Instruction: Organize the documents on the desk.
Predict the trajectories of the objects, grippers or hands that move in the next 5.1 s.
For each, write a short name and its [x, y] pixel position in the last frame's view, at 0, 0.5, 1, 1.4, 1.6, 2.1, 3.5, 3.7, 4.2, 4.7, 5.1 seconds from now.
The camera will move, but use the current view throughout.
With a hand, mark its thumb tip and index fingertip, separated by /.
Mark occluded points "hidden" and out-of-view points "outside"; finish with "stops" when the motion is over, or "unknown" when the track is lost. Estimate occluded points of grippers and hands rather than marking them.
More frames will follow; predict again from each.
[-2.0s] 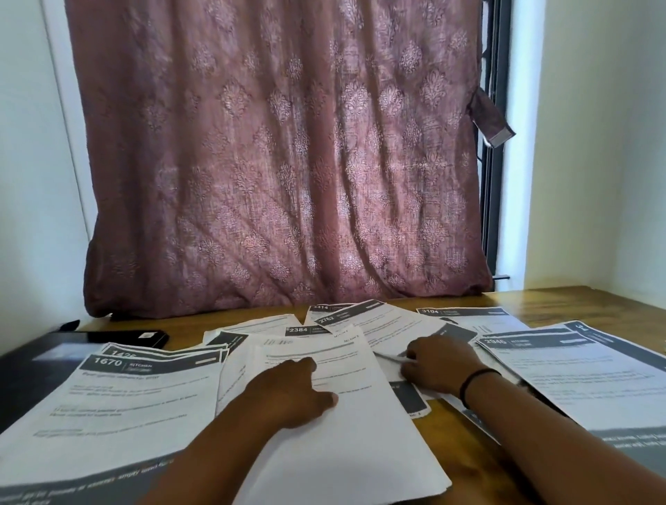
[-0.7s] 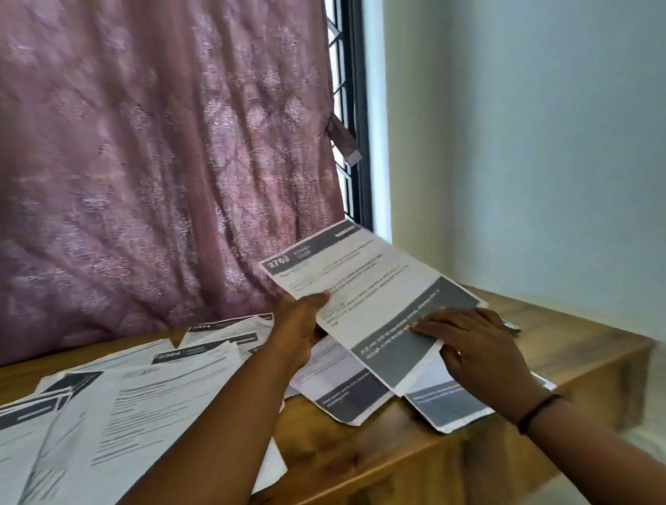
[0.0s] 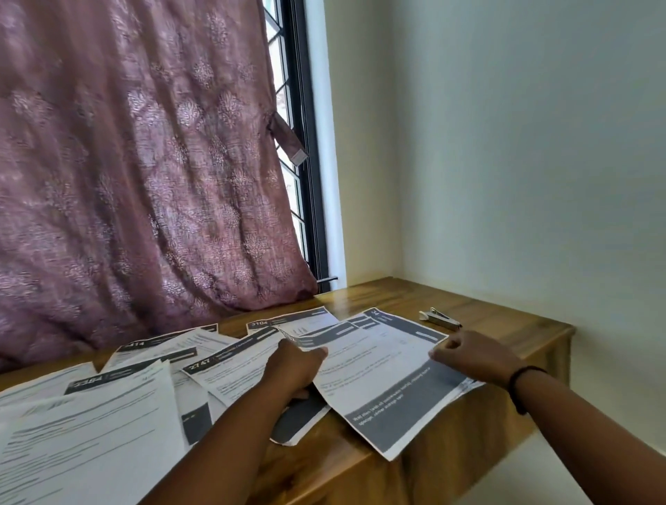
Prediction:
dark-banded sheet numbered 2762: [377, 383] [369, 376] [326, 387] [308, 392] [160, 417] stops
dark-banded papers numbered 2946: [369, 376] [366, 372] [334, 379] [324, 381] stops
dark-banded sheet numbered 34: [416, 338] [416, 338] [416, 338] [416, 338] [391, 333] [393, 330] outside outside outside outside outside
left hand: [327, 345]/[301, 344] [323, 363]/[313, 349] [312, 381]/[279, 355] [307, 383]/[278, 361] [342, 396]/[308, 375] [347, 399]/[312, 381] unknown
right hand: [427, 349]/[447, 366] [425, 371]/[418, 366] [408, 376]/[400, 369] [403, 355]/[408, 359] [406, 340]/[430, 335] [420, 336]/[428, 331] outside outside outside outside outside/[24, 457]

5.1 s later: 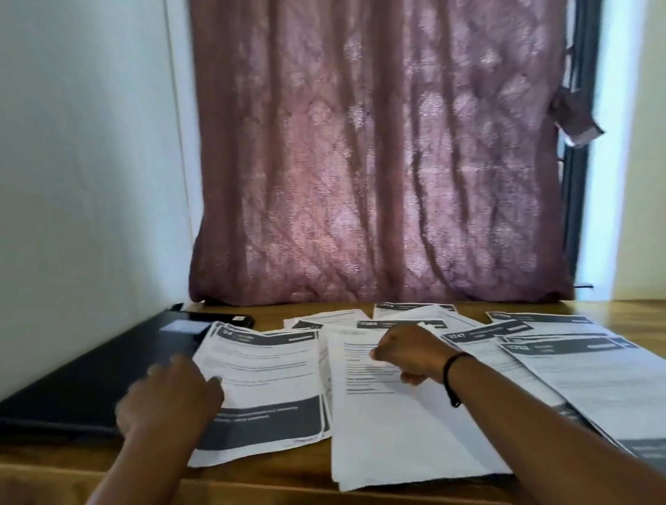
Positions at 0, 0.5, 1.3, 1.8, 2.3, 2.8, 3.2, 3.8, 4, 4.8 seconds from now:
dark-banded sheet numbered 2762: [609, 390] outside [653, 412] [625, 404] [610, 401] [598, 405] [601, 407] [596, 406] [596, 406] [605, 413]
dark-banded papers numbered 2946: [657, 403] [657, 403] [657, 403] [615, 392] [605, 387] [603, 389] [613, 391] [615, 390] [616, 391] [621, 396]
dark-banded sheet numbered 2747: [494, 354] [494, 354] [525, 362] [582, 384] [579, 379] [570, 379] [578, 379] [584, 380] [586, 381] [595, 385]
dark-banded sheet numbered 3104: [552, 325] [552, 325] [552, 325] [552, 325] [576, 341] outside outside outside outside outside
left hand: [216, 377]/[184, 369] [527, 364]/[497, 360] [504, 359]/[497, 347] [531, 325]/[509, 341] [512, 358]/[509, 344] [514, 363]/[507, 353] [516, 366]/[517, 357] [521, 366]/[518, 355] [522, 368]/[523, 355] [528, 365]/[523, 349]
right hand: [371, 353]/[384, 360] [546, 388]/[549, 359] [663, 386]/outside [654, 380]/[643, 372] [652, 371]/[662, 371] outside outside outside outside outside

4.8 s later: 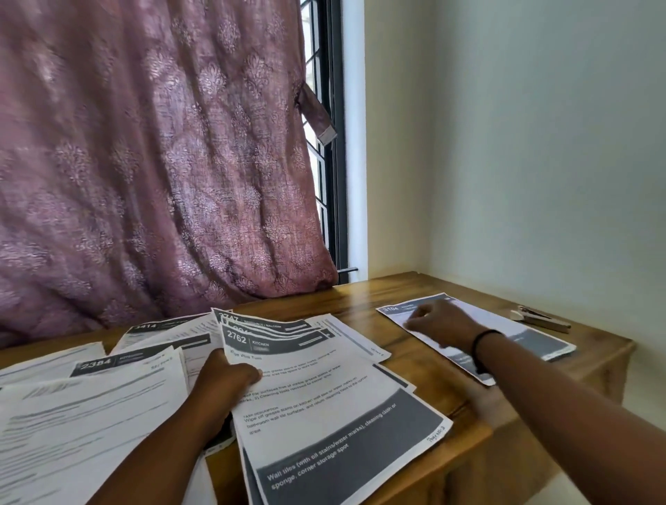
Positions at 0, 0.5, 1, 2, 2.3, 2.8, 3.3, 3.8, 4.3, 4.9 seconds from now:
dark-banded sheet numbered 2762: [328, 404] [331, 395] [340, 397] [295, 422] [295, 422] [295, 422] [312, 420] [370, 386] [357, 383] [357, 383]
dark-banded papers numbered 2946: [321, 396] [316, 386] hidden hidden hidden [307, 405] [318, 403] [367, 376] hidden hidden
dark-banded sheet numbered 2747: [310, 385] [306, 378] hidden hidden hidden [298, 399] [303, 404] [352, 376] hidden hidden
dark-banded sheet numbered 3104: [479, 333] [165, 459] stops
white printed sheet: [354, 338] [347, 315] [400, 201] outside outside hidden hidden hidden hidden hidden
stack of white printed sheets: [94, 437] [94, 437] [94, 437] [148, 464] [151, 461] [156, 464] [142, 466] [139, 468] [232, 390] [119, 436]
left hand: [263, 376]/[261, 358] [262, 374]/[259, 355] [271, 320]/[232, 309] outside outside outside outside outside [100, 409]/[86, 389] outside
right hand: [407, 327]/[413, 332] [373, 329]/[379, 326] [489, 173]/[491, 173] [113, 456]/[139, 430] [111, 459]/[160, 435] [192, 441]/[191, 427] [234, 414]/[230, 402] [300, 388]/[293, 382] [234, 382]/[239, 380] [204, 350]/[209, 388]

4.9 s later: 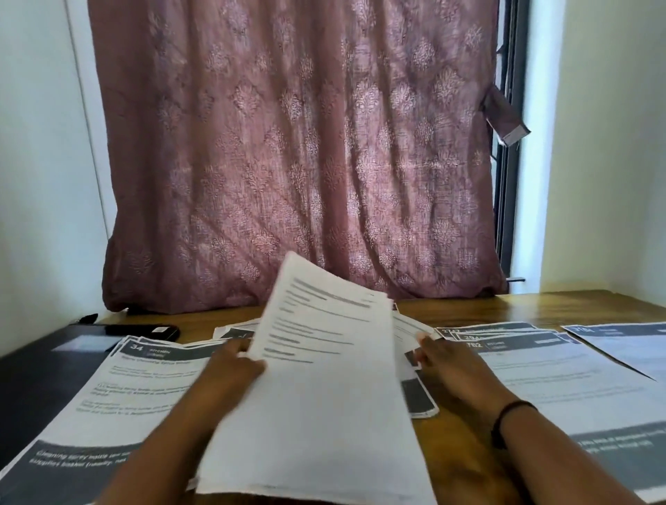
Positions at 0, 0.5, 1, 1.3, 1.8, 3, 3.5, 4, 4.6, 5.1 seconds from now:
stack of white printed sheets: [323, 385] [285, 402] [332, 373] [328, 397] [234, 317] [232, 370] [305, 389] [380, 408] [375, 400] [320, 379]
dark-banded sheet numbered 2384: [411, 380] [371, 365] [553, 323] [588, 398] [564, 395] [564, 395] [564, 395] hidden hidden hidden
dark-banded sheet numbered 2659: hidden hidden hidden hidden [291, 376] [423, 283] [494, 335] [581, 399] [534, 386] [514, 374]
white printed sheet: [414, 330] [414, 330] [414, 330] [414, 330] [414, 330] [414, 330] [414, 330] [414, 330] [414, 330] [358, 327]
left hand: [262, 361]/[263, 345] [226, 392]/[224, 381] [279, 352]/[277, 345] [279, 377]/[277, 367] [184, 338]/[194, 340] [169, 370]/[172, 371] unknown
right hand: [413, 331]/[412, 364] [397, 385]/[411, 379] [664, 359]/outside [663, 408]/outside [406, 361]/[421, 373] [507, 281]/[508, 286] unknown

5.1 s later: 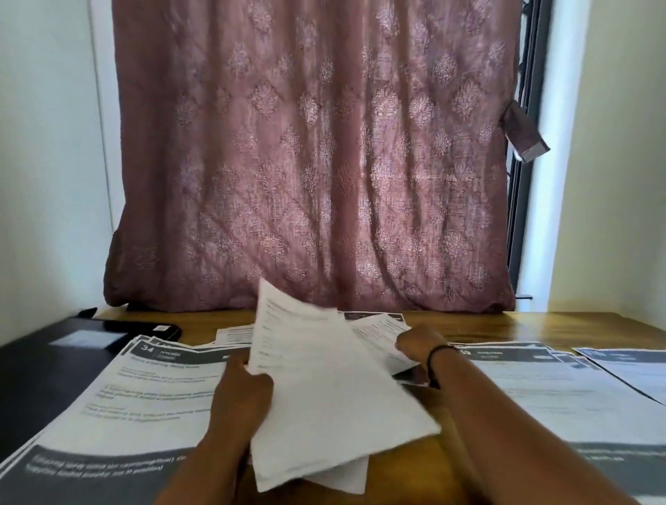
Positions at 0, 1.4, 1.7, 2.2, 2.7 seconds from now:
stack of white printed sheets: [328, 390] [335, 408] [335, 412] [333, 414] [335, 421]
white printed sheet: [380, 342] [380, 346] [393, 347] [452, 269] [370, 351]
left hand: [262, 376]/[263, 360] [271, 386]/[262, 362] [275, 383]/[268, 367] [272, 385]/[269, 370] [266, 345]/[265, 364]
right hand: [401, 341]/[402, 345] [377, 362]/[411, 343] [417, 351]/[430, 337] [516, 270]/[513, 283] [376, 336]/[387, 345]

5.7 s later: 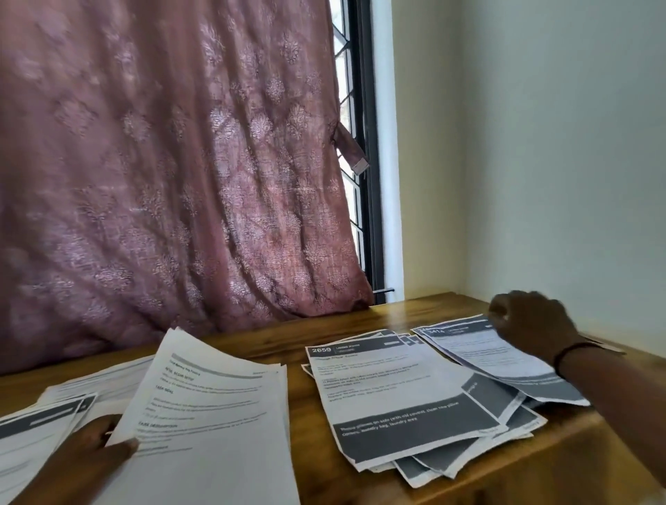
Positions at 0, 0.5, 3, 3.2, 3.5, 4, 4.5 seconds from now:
stack of white printed sheets: [208, 427] [204, 427] [223, 484] outside outside [236, 489] [101, 479]
dark-banded sheet numbered 3414: [494, 356] [376, 363] stops
white printed sheet: hidden hidden hidden [99, 273] [208, 454] [214, 489] [98, 468]
left hand: [144, 450]/[135, 433] [125, 410]/[131, 395] unknown
right hand: [490, 311]/[493, 314] [237, 399]/[234, 389] [281, 435]/[270, 427] [279, 428]/[274, 424] [292, 425]/[280, 426] [269, 399]/[265, 407] [165, 391]/[137, 403]

